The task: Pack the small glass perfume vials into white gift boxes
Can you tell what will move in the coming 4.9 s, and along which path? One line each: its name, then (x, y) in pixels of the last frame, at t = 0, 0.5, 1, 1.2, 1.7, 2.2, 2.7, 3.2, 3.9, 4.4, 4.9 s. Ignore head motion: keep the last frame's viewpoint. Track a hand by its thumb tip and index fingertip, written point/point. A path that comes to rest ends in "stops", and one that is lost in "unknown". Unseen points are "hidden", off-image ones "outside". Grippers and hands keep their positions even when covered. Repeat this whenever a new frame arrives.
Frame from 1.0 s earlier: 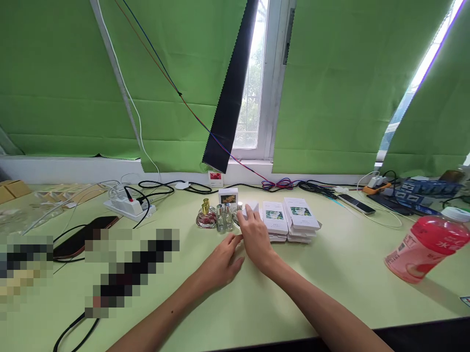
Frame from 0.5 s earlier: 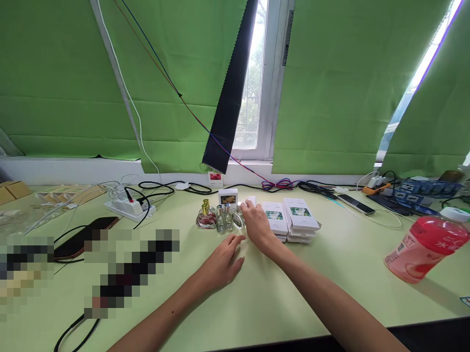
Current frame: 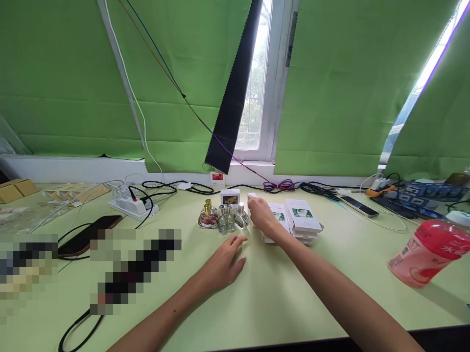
left hand: (243, 259)/(250, 242) (243, 258)/(250, 243) (244, 259)/(249, 247) (244, 259)/(250, 246) (244, 259)/(249, 248) (244, 260)/(251, 248) (243, 260)/(251, 252) (242, 260)/(249, 258) stops
right hand: (258, 210)/(249, 212) (256, 209)/(250, 196) (259, 206)/(248, 195) (258, 204)/(246, 195) (255, 204)/(249, 187) (239, 208)/(235, 204) (242, 220)/(236, 203) (242, 222)/(236, 203) (246, 226)/(242, 200) stops

